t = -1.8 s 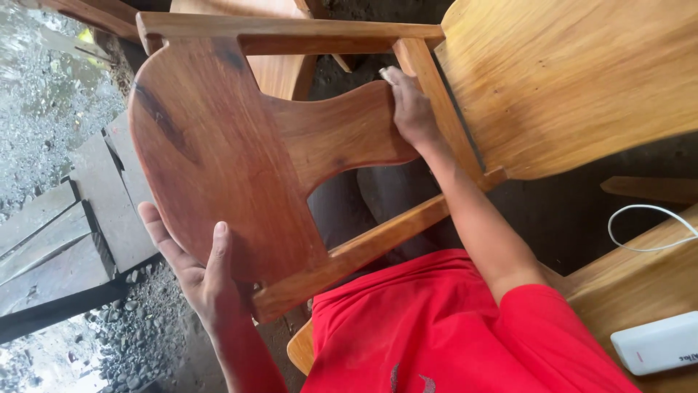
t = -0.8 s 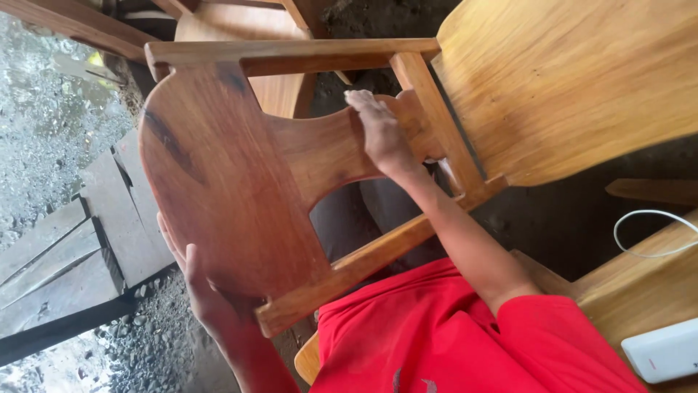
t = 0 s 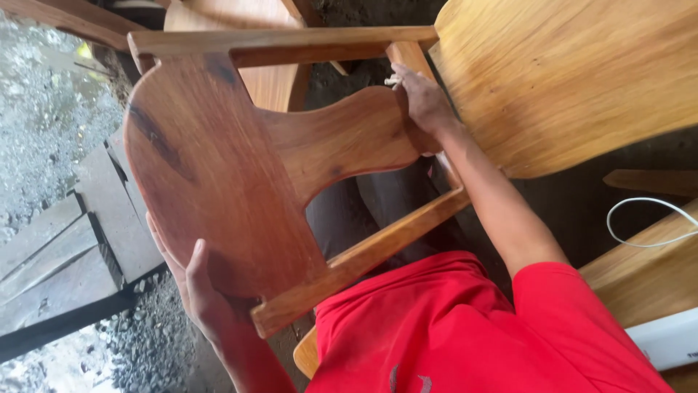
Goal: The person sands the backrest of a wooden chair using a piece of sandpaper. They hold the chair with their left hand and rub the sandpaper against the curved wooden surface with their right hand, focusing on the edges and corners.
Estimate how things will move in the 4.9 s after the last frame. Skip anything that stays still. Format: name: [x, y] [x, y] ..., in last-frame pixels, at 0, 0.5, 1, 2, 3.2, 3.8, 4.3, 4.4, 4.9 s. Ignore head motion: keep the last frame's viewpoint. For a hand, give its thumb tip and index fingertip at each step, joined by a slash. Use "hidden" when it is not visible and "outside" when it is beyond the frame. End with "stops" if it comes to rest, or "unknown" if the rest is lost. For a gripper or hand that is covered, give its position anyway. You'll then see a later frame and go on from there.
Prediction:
worn piece of sandpaper: [394, 80] [393, 87] [400, 70] [390, 57] [395, 69] [402, 72] [394, 68] [393, 64] [390, 69]
wooden chair with reddish backrest: [368, 132] [356, 131] [353, 126] [349, 122] [347, 121] [357, 119] stops
right hand: [409, 85]/[393, 63] [410, 100]/[399, 82] [413, 88]/[397, 79] [408, 72]/[384, 58] [407, 84]/[391, 77] [413, 90]/[399, 80] [409, 81]/[393, 71] [394, 82]/[393, 60] [404, 81]/[393, 63]

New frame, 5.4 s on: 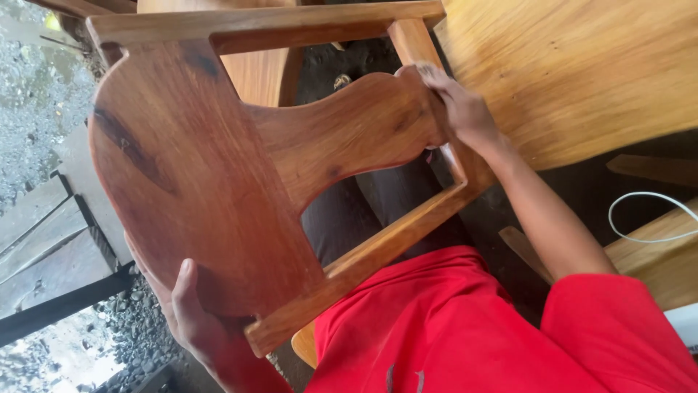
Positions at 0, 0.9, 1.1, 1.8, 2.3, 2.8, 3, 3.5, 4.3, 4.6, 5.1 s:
worn piece of sandpaper: [421, 68] [445, 142] [445, 153] [461, 133] [434, 122] [440, 138] [440, 136] [446, 149] [441, 142] [443, 148] [445, 149]
wooden chair with reddish backrest: [363, 124] [377, 122] [381, 121] [382, 123] [383, 121] [384, 121] [383, 121] [382, 120] [382, 118] [383, 117] [378, 125]
left hand: [189, 267]/[132, 226] [193, 264]/[146, 234] [191, 263]/[157, 237] [198, 265]/[141, 228] [196, 265]/[146, 233] [200, 263]/[148, 230] [200, 263]/[146, 230] [198, 263]/[148, 232] [201, 261]/[152, 228] [207, 258]/[152, 226] [196, 265]/[160, 227]
right hand: [436, 94]/[429, 81] [450, 148]/[452, 142] [461, 169]/[464, 161] [472, 143]/[469, 139] [433, 147]/[435, 136] [421, 149]/[443, 106] [424, 151]/[432, 130] [433, 164]/[444, 137] [423, 156]/[438, 144] [446, 142]/[457, 141] [449, 140]/[456, 139]

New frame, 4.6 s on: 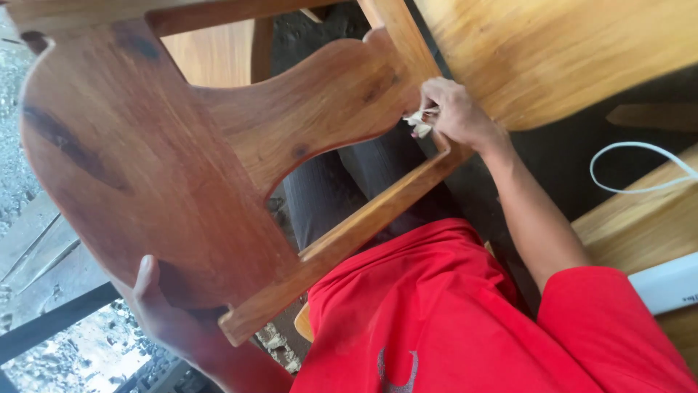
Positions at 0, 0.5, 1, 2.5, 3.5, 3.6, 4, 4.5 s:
worn piece of sandpaper: [419, 121] [421, 122] [413, 113] [419, 123] [430, 106] [412, 107] [452, 93] [451, 101]
left hand: [154, 260]/[100, 232] [142, 268]/[110, 231] [138, 267]/[109, 238] [145, 265]/[91, 233] [146, 266]/[88, 237] [140, 267]/[91, 230] [145, 268]/[84, 230] [146, 269]/[90, 232]
right hand: [421, 114]/[431, 113] [424, 112]/[430, 110] [403, 113]/[413, 107] [422, 121]/[432, 114] [422, 118]/[429, 114] [401, 125]/[405, 116] [444, 101]/[449, 102] [444, 95]/[443, 99]

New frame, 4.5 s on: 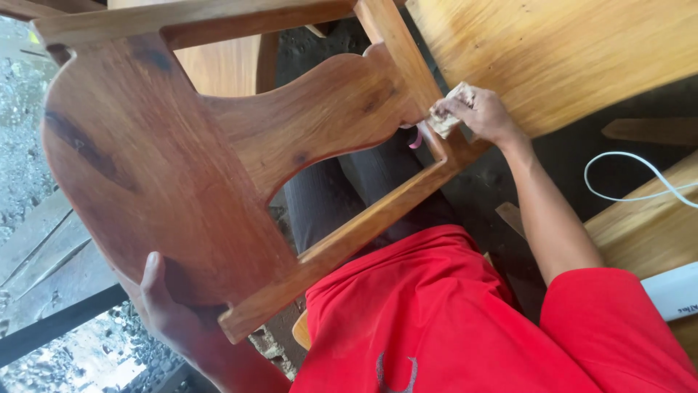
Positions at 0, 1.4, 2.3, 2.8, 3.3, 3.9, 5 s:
worn piece of sandpaper: [450, 110] [405, 106] [348, 244] [327, 219] [356, 155] [335, 157] [287, 184]
wooden chair with reddish backrest: [335, 106] [329, 111] [323, 114] [323, 114] [323, 114] [320, 108] [325, 105]
left hand: [156, 257]/[104, 223] [140, 250]/[54, 249] [296, 279]/[314, 268] [292, 246]/[294, 231] [96, 278]/[62, 266] [93, 253]/[85, 229] [72, 285]/[81, 222]
right hand: [444, 105]/[443, 109] [413, 107]/[418, 88] [367, 244]/[366, 234] [345, 256]/[363, 217] [352, 155]/[352, 147] [326, 165]/[339, 151] [277, 206]/[290, 177]

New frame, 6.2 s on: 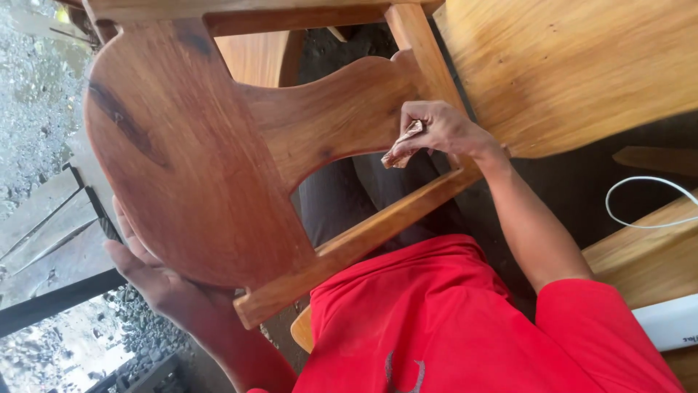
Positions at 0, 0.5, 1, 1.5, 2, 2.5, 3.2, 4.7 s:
worn piece of sandpaper: [404, 145] [385, 149] [376, 152] [373, 151] [382, 149] [394, 153] [433, 109] [453, 80]
wooden chair with reddish backrest: [358, 107] [357, 108] [358, 105] [357, 101] [371, 102] [375, 103] [370, 107] [361, 114]
left hand: [109, 253]/[117, 190] [104, 256]/[116, 187] [97, 263]/[119, 193] [96, 262]/[115, 183] [106, 259]/[123, 184] [109, 258]/[123, 180] [101, 260]/[117, 185] [93, 270]/[117, 198]
right hand: [393, 155]/[406, 141] [381, 158]/[391, 144] [372, 155]/[388, 149] [369, 159]/[387, 149] [375, 147]/[389, 136] [386, 163]/[401, 145] [443, 105]/[433, 87] [459, 80]/[464, 85]

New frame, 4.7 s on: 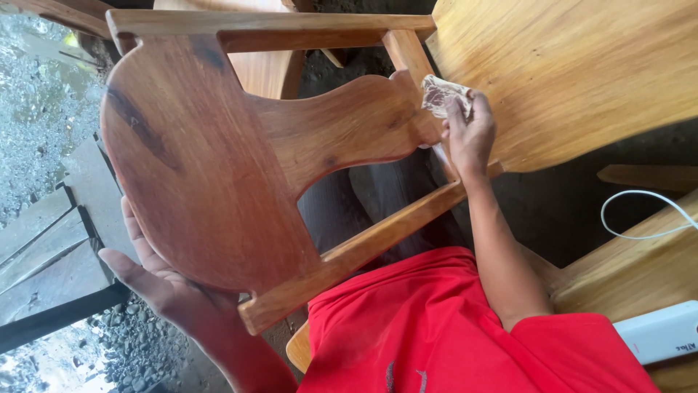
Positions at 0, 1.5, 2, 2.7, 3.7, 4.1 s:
worn piece of sandpaper: [445, 98] [288, 108] [312, 102] [391, 79] [426, 120] [262, 16]
wooden chair with reddish backrest: [363, 121] [369, 118] [385, 120] [360, 129] [367, 120] [365, 113]
left hand: [104, 262]/[127, 199] [108, 261]/[130, 201] [108, 262]/[131, 199] [104, 266]/[125, 204] [201, 229]/[123, 197] [198, 235]/[146, 188]
right hand: [450, 98]/[455, 103] [301, 129]/[278, 106] [327, 122]/[304, 106] [398, 86]/[384, 91] [425, 135]/[419, 115] [272, 29]/[254, 2]

